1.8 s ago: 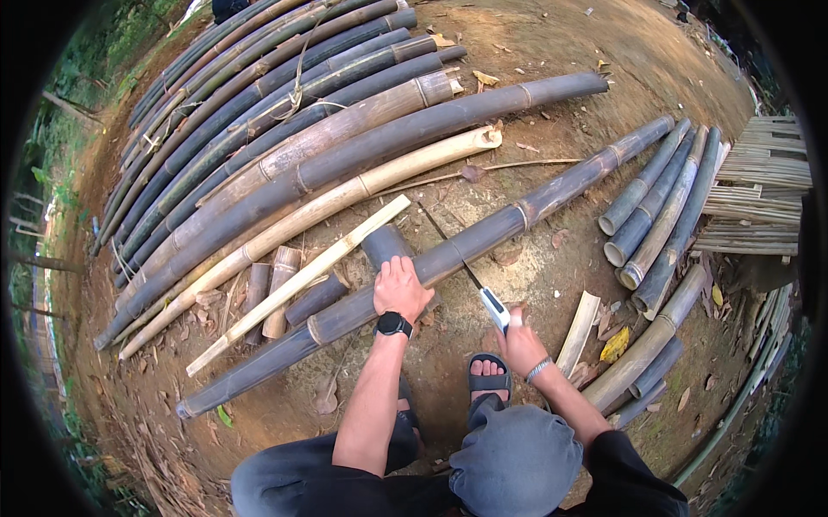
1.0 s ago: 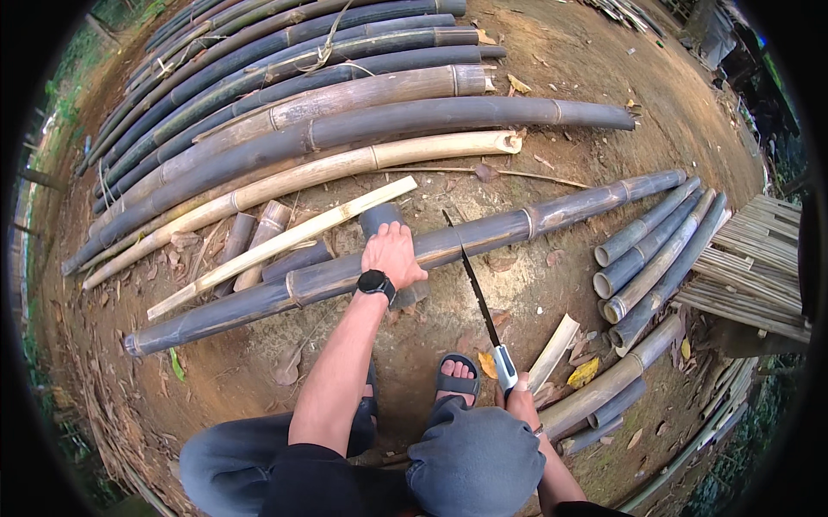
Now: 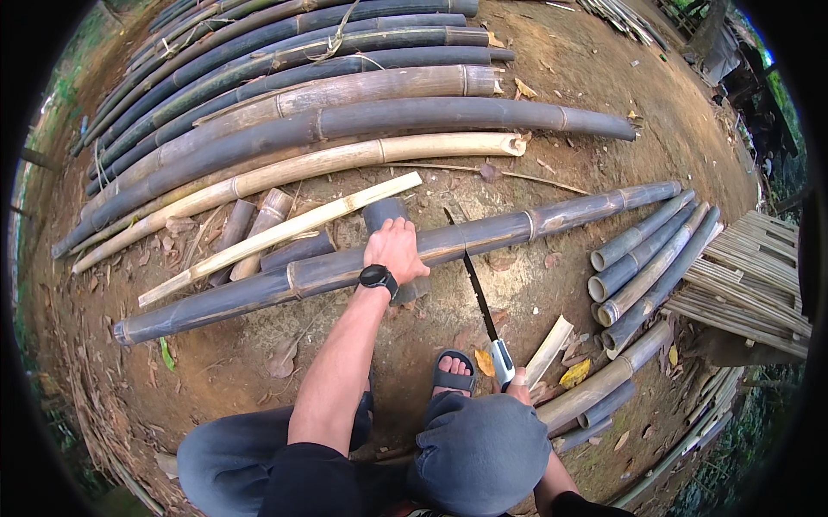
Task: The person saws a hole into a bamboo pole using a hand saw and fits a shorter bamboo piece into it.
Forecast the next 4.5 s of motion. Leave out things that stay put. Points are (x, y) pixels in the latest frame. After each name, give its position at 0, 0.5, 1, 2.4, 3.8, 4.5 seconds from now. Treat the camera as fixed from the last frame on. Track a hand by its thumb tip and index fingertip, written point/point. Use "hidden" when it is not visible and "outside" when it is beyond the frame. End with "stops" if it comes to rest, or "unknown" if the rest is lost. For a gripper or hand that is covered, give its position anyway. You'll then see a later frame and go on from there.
hand saw with white handle: (492, 331) (472, 279) (490, 336) (481, 316) (479, 279) (471, 271)
right hand: (488, 370)/(508, 361) (472, 333)/(493, 323) (490, 370)/(510, 360) (488, 359)/(506, 347) (492, 338)/(511, 324) (482, 329)/(499, 316)

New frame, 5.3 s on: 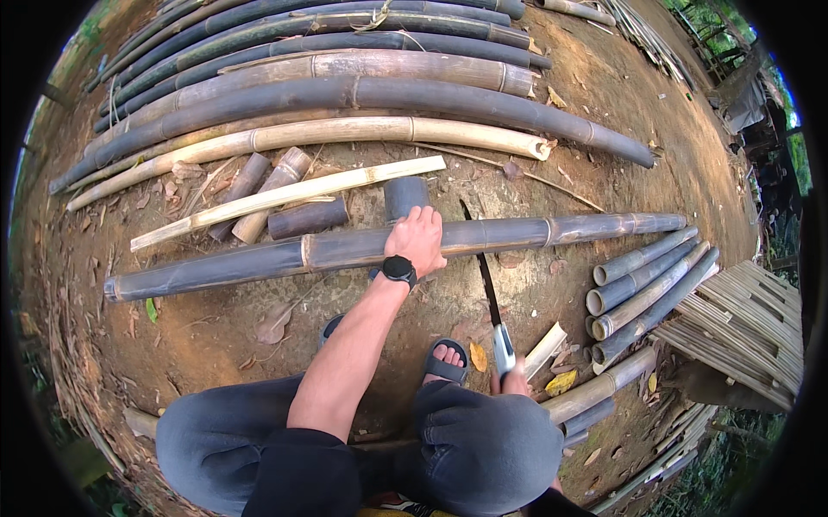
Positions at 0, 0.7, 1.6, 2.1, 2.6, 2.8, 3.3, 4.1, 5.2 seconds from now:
hand saw with white handle: (495, 318) (501, 331) (483, 297) (475, 359) (467, 305) (471, 353) (467, 336) (480, 318) (486, 277)
dark bamboo pole: (433, 239) (434, 249) (442, 247) (439, 247) (449, 242) (445, 238) (438, 228) (438, 231) (456, 233)
left hand: (441, 258)/(432, 228) (440, 265)/(438, 238) (432, 264)/(429, 237) (423, 263)/(416, 238) (423, 260)/(419, 233) (424, 258)/(418, 230) (424, 253)/(413, 214) (434, 251)/(426, 210) (442, 252)/(440, 223)
right hand: (494, 353)/(510, 345) (496, 376)/(518, 364) (483, 354)/(502, 347) (478, 374)/(489, 371) (467, 366)/(482, 358) (471, 380)/(486, 372) (473, 383)/(486, 374) (476, 354)/(491, 350) (484, 336)/(503, 326)

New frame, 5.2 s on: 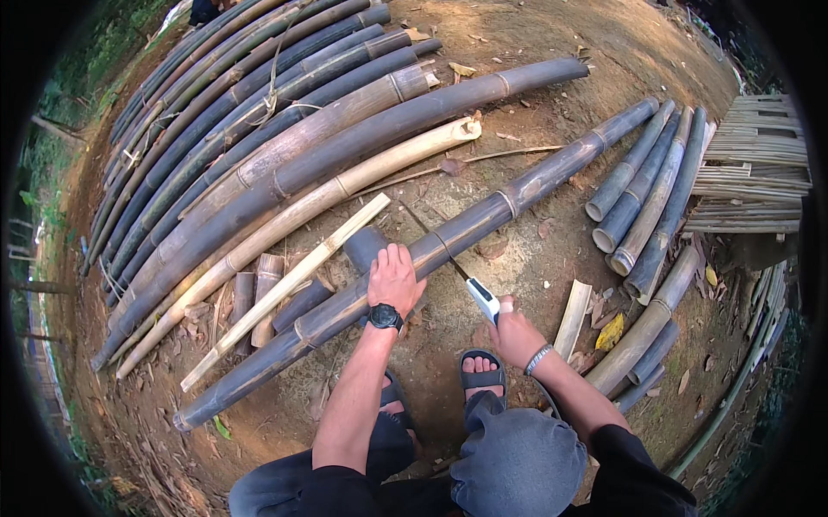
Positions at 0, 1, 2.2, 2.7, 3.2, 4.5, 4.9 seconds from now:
hand saw with white handle: (470, 280) (487, 291) (520, 325) (501, 309) (509, 303) (553, 274) (553, 274)
dark bamboo pole: (420, 257) (415, 269) (416, 278) (322, 349) (322, 349) (325, 333) (336, 318)
left hand: (418, 280)/(400, 258) (426, 286)/(407, 262) (432, 292)/(413, 267) (417, 278)/(392, 259) (416, 282)/(388, 261) (411, 272)/(384, 250) (413, 275)/(385, 252)
right hand: (493, 335)/(510, 316) (516, 348)/(530, 326) (528, 365)/(544, 344) (527, 357)/(542, 338) (518, 355)/(535, 338) (467, 223)/(478, 225) (479, 217)/(489, 221)

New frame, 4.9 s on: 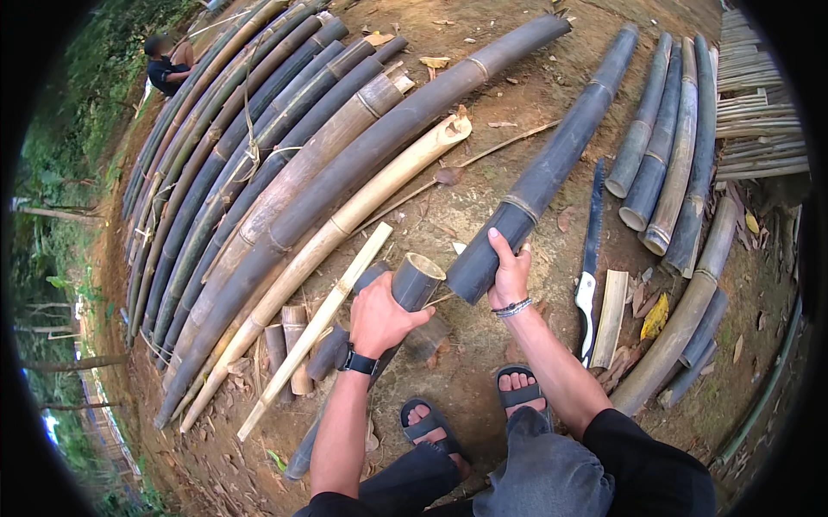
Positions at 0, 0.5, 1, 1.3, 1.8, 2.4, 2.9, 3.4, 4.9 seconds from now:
dark bamboo pole: (356, 368) (353, 371) (339, 369) (353, 368) (345, 369) (347, 403) (346, 415) (366, 425) (322, 434)
dark bamboo pole section: (554, 160) (549, 161) (543, 147) (539, 150) (538, 154) (533, 161) (537, 199) (544, 200) (551, 204)
left hand: (428, 310)/(395, 289) (411, 318)/(373, 295) (404, 309)/(360, 288) (411, 310)/(373, 289) (416, 311)/(375, 287) (392, 345)/(362, 306) (398, 374)/(374, 332) (420, 370)/(381, 330) (256, 481)/(263, 462)
right hand: (491, 230)/(506, 227) (487, 225)/(488, 218) (486, 210)/(471, 204) (483, 208)/(464, 201) (474, 214)/(467, 209) (459, 229)/(453, 221) (468, 268)/(467, 261) (495, 257)/(472, 258) (504, 265)/(475, 267)

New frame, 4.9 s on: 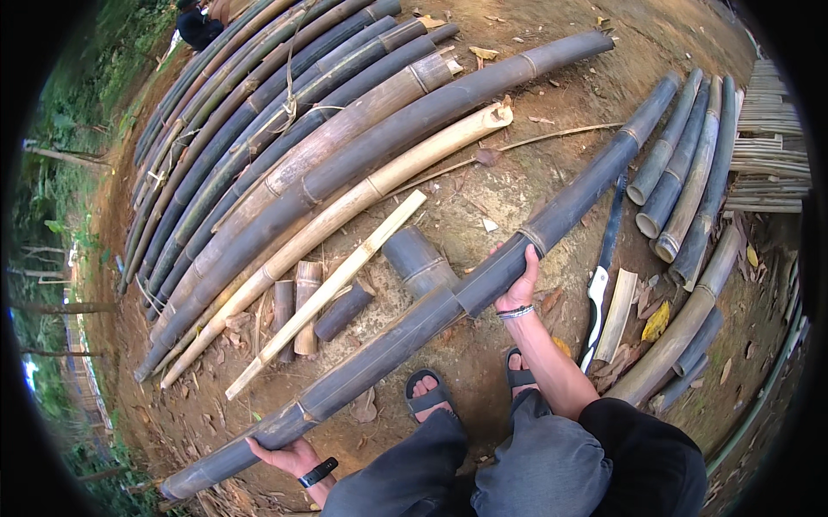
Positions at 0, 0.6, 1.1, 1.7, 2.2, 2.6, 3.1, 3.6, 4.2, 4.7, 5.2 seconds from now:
dark bamboo pole: (323, 398) (327, 369) (337, 367) (333, 330) (342, 345) (347, 376) (378, 402) (314, 354) (307, 381) (281, 440) (251, 412)
dark bamboo pole section: (577, 198) (581, 182) (568, 185) (555, 155) (556, 170) (563, 172) (561, 174) (566, 169) (632, 230) stops
left hand: (247, 442)/(256, 423) (257, 389)/(271, 385) (278, 383)/(301, 386) (321, 375)/(280, 345) (334, 373)/(316, 348) (346, 399)/(317, 386) (376, 431)/(346, 431) (329, 379)/(300, 386) (331, 375)/(286, 384) (221, 471)/(177, 454) (256, 427)/(183, 386)
right hand: (533, 244)/(503, 243) (518, 232)/(497, 232) (521, 232)/(524, 240) (518, 224)/(493, 181) (520, 230)/(504, 198) (523, 235)/(506, 202) (525, 235)/(507, 202) (510, 239)/(498, 177) (325, 228)/(375, 182) (307, 367)/(319, 256) (309, 392)/(294, 262)

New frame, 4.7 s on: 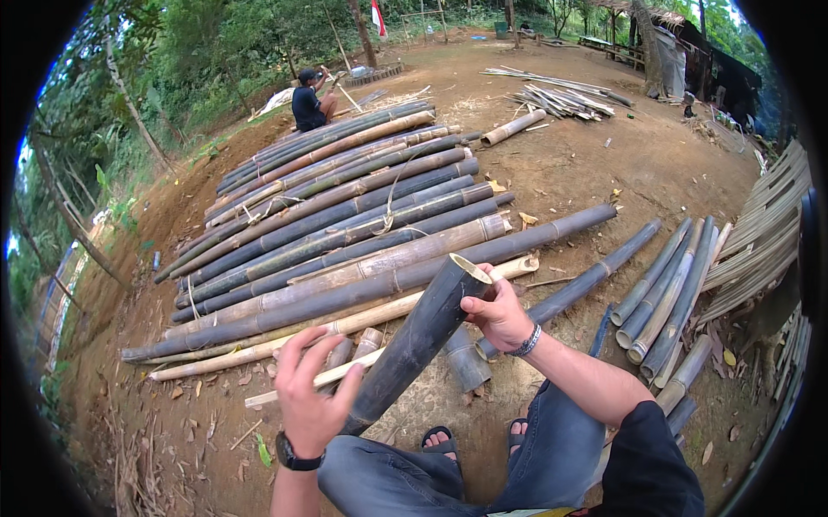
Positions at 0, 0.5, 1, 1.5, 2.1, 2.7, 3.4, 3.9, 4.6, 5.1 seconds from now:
dark bamboo pole: (395, 368) (423, 317) (430, 308) (425, 316) (430, 309) (410, 357) (426, 323) (447, 311) (442, 306) (432, 330)
left hand: (352, 368)/(334, 340) (445, 306)/(427, 279) (446, 307)/(435, 287) (444, 303)/(422, 277) (445, 301)/(435, 286) (407, 304)/(399, 289) (440, 301)/(438, 275) (448, 293)/(466, 269) (459, 295)/(458, 281) (441, 295)/(435, 280)

